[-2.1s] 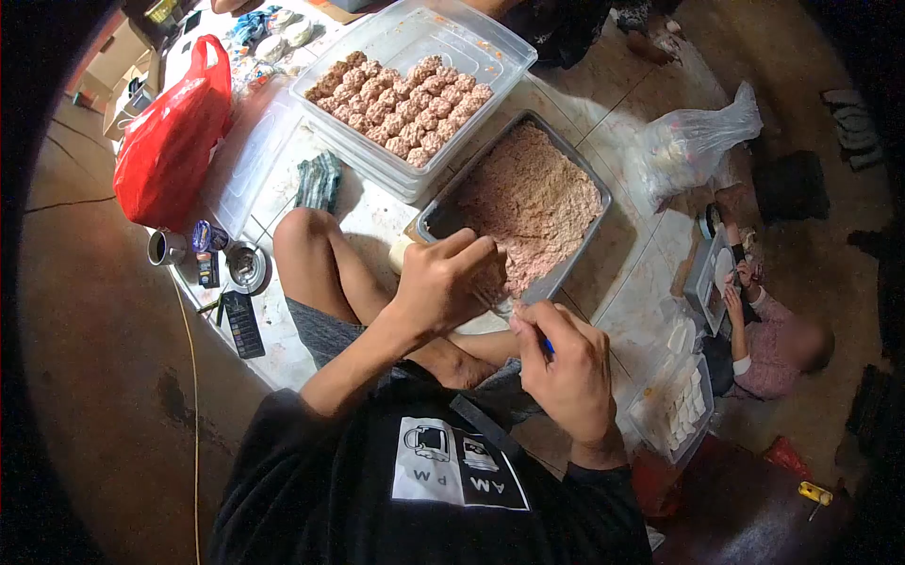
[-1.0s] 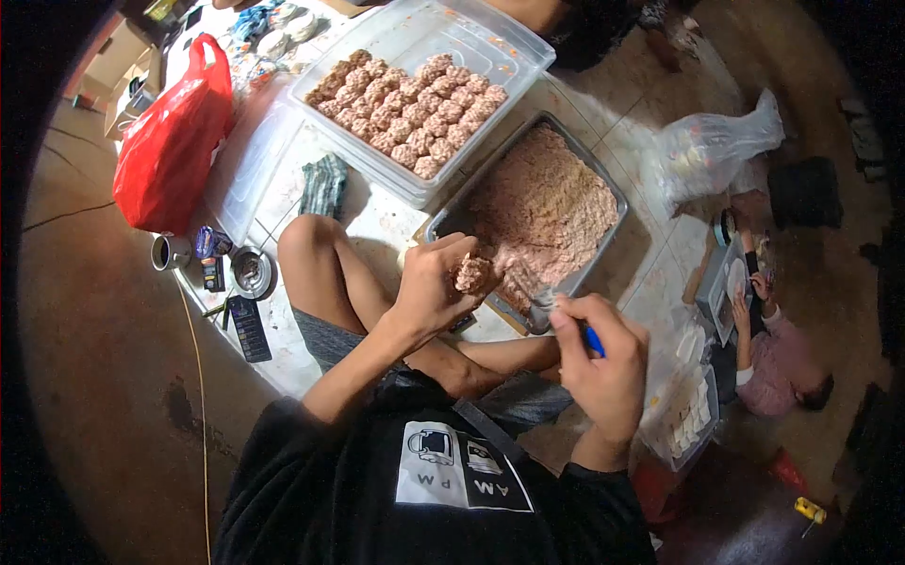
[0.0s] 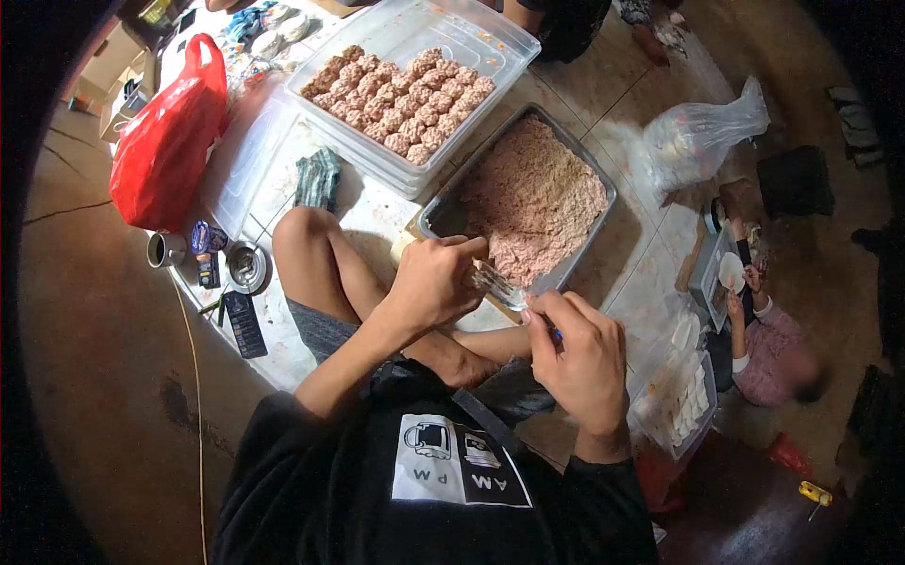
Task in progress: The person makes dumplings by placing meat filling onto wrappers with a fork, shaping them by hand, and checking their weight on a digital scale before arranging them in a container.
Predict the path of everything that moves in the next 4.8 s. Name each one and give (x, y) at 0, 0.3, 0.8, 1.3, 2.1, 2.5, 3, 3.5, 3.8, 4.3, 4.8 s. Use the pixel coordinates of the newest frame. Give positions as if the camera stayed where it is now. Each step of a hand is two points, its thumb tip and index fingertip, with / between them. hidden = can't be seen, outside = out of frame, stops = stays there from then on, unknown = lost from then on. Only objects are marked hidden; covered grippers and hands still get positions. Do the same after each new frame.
blue-handled fork: (526, 307) (567, 261) (544, 275) (600, 289) (530, 272) (529, 270) (525, 263) (536, 264) (528, 258) (515, 256) (514, 239)
open-topped meat dumpling: (475, 274) (465, 261) (459, 255) (473, 274) (441, 269) (434, 282) stops
open-topped meat dumpling: hidden hidden hidden hidden hidden hidden hidden (398, 243) (405, 216) (417, 216) (428, 219)
left hand: (473, 290)/(477, 261) (480, 290)/(460, 270) (481, 274)/(464, 260) (496, 299)/(482, 279) (474, 294)/(454, 240) (396, 229)/(382, 232) (414, 256)/(414, 247) (397, 237)/(388, 235) (383, 195)/(393, 198) (422, 201)/(427, 202) (419, 195)/(435, 203)
right hand: (532, 315)/(540, 310) (566, 264)/(570, 265) (541, 271)/(544, 261) (600, 295)/(601, 282) (480, 293)/(479, 240) (440, 301)/(436, 287) (531, 260)/(535, 256) (541, 265)/(543, 267) (536, 265)/(537, 265) (516, 256)/(523, 263) (517, 241)/(516, 228)

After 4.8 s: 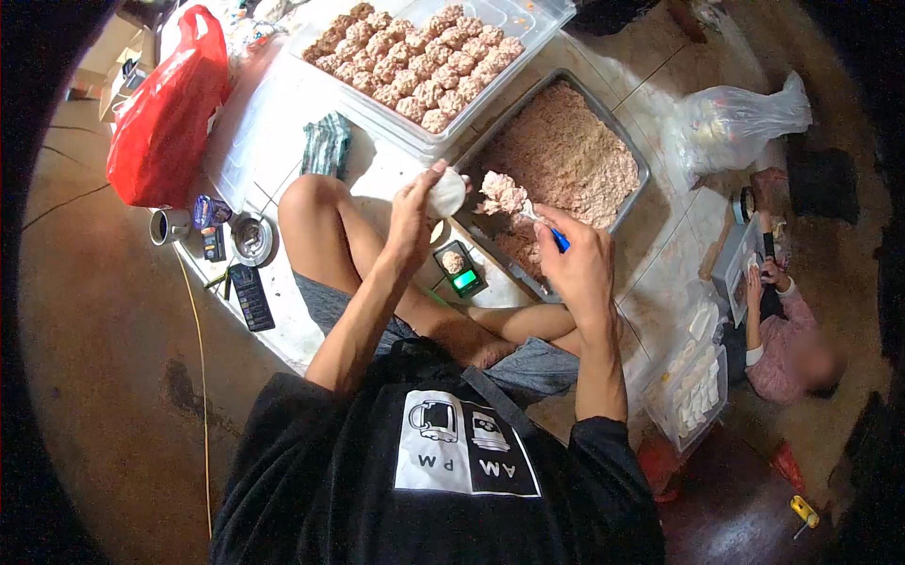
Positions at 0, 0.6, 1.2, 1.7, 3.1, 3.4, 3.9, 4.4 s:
blue-handled fork: (540, 220) (533, 265) (512, 265) (505, 266) (576, 274) (557, 290) (566, 300) (578, 313)
open-topped meat dumpling: (445, 192) (467, 219) (455, 223) (450, 223) (494, 241) (514, 270) (499, 249) (497, 277)
left hand: (436, 165)/(453, 174) (402, 184)/(471, 189) (410, 183)/(473, 195) (396, 190)/(470, 199) (527, 265)/(517, 234) (538, 288)/(524, 248) (548, 300)/(515, 228) (537, 309)/(512, 258)
right hand: (544, 223)/(543, 209) (545, 281)/(541, 267) (522, 277)/(519, 267) (513, 272)/(512, 263) (573, 286)/(572, 271) (558, 304)/(553, 296) (575, 327)/(574, 322) (577, 332)/(576, 328)

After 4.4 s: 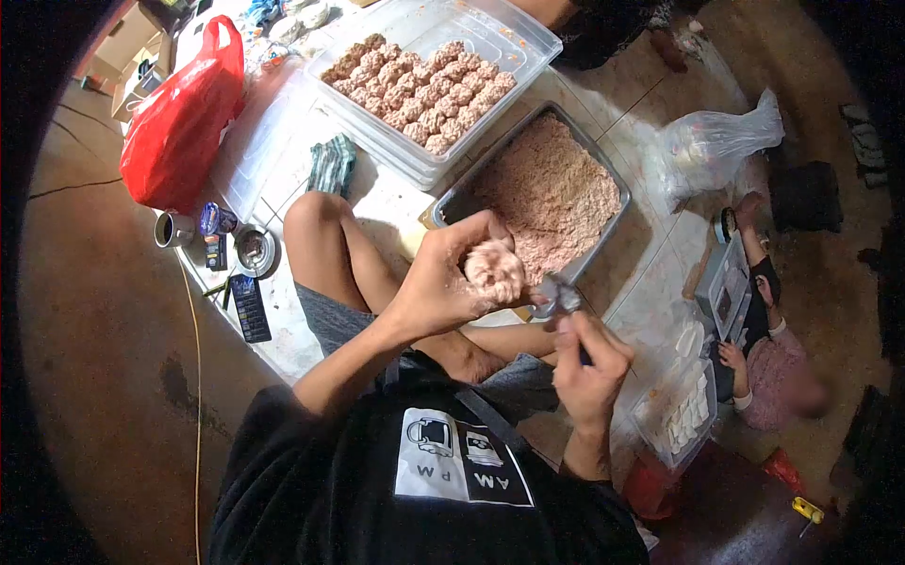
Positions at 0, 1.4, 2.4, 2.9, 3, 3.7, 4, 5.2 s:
blue-handled fork: (566, 311) (578, 256) (614, 304) (557, 321) (548, 320) (529, 277) (525, 267) (525, 267)
open-topped meat dumpling: (493, 271) (476, 256) (510, 279) (508, 274) (503, 267) (445, 225) (362, 260) (412, 218)
left hand: (528, 299)/(506, 255) (499, 276)/(484, 252) (521, 308)/(507, 273) (503, 276)/(510, 246) (508, 262)/(517, 229) (484, 244)/(463, 237) (422, 234)/(388, 241) (441, 206)/(419, 203)
right hand: (565, 326)/(564, 322) (587, 250)/(587, 243) (617, 315)/(624, 310) (547, 327)/(551, 323) (552, 324)/(555, 319) (519, 252)/(518, 246) (445, 295)/(440, 276) (388, 37)/(398, 26)

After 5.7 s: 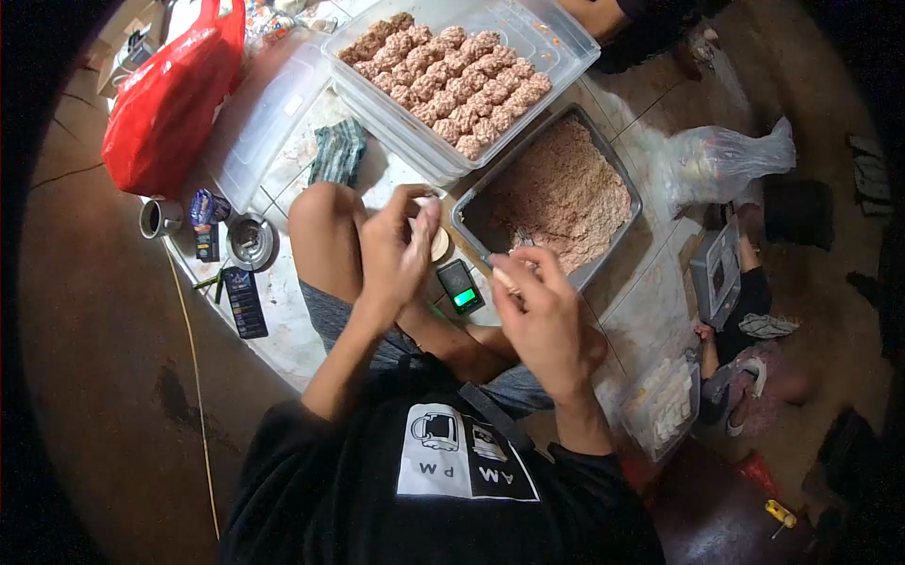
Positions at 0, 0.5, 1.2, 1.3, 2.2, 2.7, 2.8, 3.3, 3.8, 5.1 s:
blue-handled fork: (535, 271) (535, 271) (535, 271) (535, 271) (535, 271) (532, 258) (532, 254) (535, 247) (522, 235) (528, 277)
open-topped meat dumpling: (509, 275) hidden hidden hidden hidden (469, 28) stops
open-topped meat dumpling: hidden hidden hidden hidden (433, 226) (424, 216) (454, 231) (458, 217) (465, 222) (476, 241)
left hand: (447, 212)/(429, 191) (433, 236)/(428, 228) (439, 244)/(433, 227) (440, 245)/(436, 225) (443, 220)/(436, 219) (431, 197)/(435, 196) (459, 212)/(468, 214) (474, 197)/(476, 194) (476, 204)/(471, 189) (435, 204)/(490, 220)
right hand: (496, 290)/(495, 258) (474, 319)/(481, 292) (463, 295)/(458, 288) (463, 294)/(460, 289) (436, 4)/(460, 22) (531, 259)/(540, 257) (534, 264)/(538, 264) (539, 264)/(539, 264) (518, 247)/(519, 254) (537, 295)/(536, 278)

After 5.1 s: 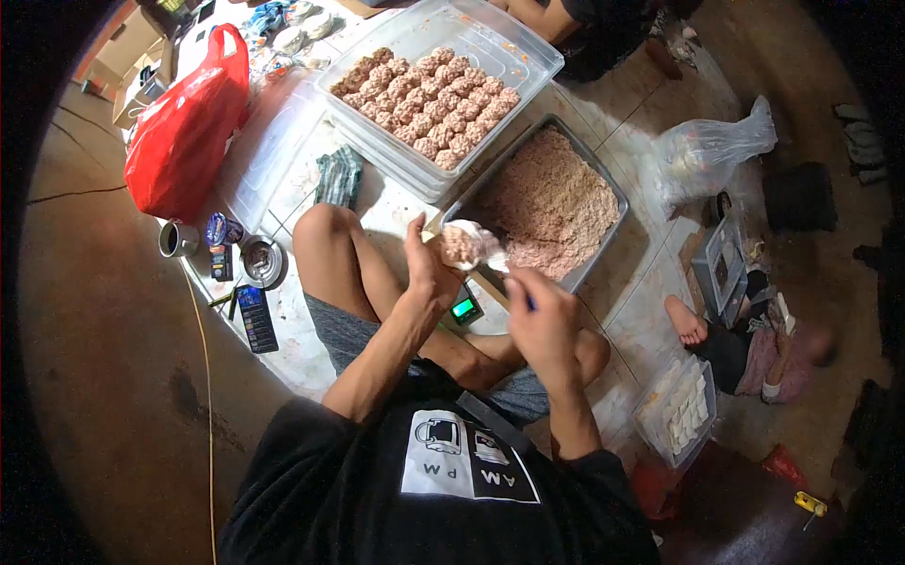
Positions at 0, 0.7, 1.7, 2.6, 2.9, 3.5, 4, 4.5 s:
blue-handled fork: (506, 270) hidden (485, 279) (539, 240) (516, 310) (550, 308) (577, 305) (532, 328)
open-topped meat dumpling: (460, 244) (444, 232) (438, 246) (490, 270) (513, 274) (505, 250) (486, 267) (504, 284)
left hand: (419, 213)/(471, 225) (423, 204)/(457, 217) (390, 210)/(457, 220) (514, 287)/(506, 265) (519, 289)/(514, 256) (543, 295)/(516, 243) (534, 293)/(508, 263) (535, 300)/(512, 274)
right hand: (513, 283)/(512, 268) (505, 239)/(505, 239) (497, 288)/(494, 278) (546, 253)/(541, 256) (527, 304)/(521, 291) (572, 320)/(569, 303) (566, 314)/(565, 312) (538, 335)/(538, 339)

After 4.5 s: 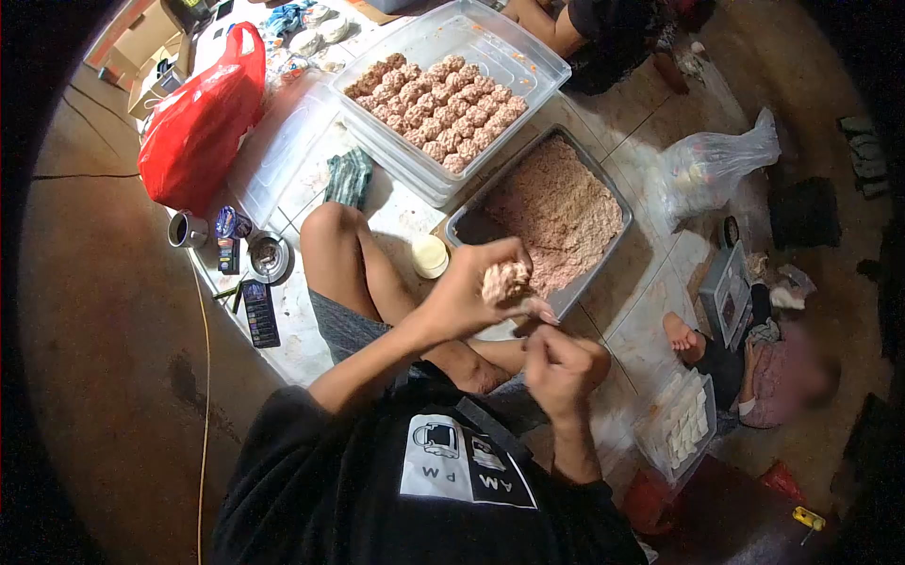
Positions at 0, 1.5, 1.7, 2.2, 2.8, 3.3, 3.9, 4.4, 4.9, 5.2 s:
blue-handled fork: (532, 329) (559, 302) (559, 292) (652, 284) (643, 295) (619, 275) (535, 290) (543, 291) (540, 282) (542, 282)
open-topped meat dumpling: (505, 282) (506, 265) (507, 262) (499, 249) (495, 275) (480, 252) (485, 264) (466, 281) (455, 291) (455, 291)
left hand: (535, 298)/(513, 273) (511, 282)/(506, 257) (528, 251)/(513, 238) (529, 271)/(499, 256) (534, 297)/(514, 273) (507, 262)/(489, 245) (514, 282)/(489, 262) (439, 246)/(434, 237) (437, 251)/(434, 249) (427, 230)/(416, 230)
right hand: (537, 335)/(537, 339) (571, 320)/(569, 315) (557, 319)/(553, 309) (641, 291)/(646, 285) (620, 306)/(618, 305) (621, 280)/(615, 286) (522, 306)/(525, 260) (459, 301)/(457, 293) (542, 287)/(545, 284) (548, 285)/(547, 283)

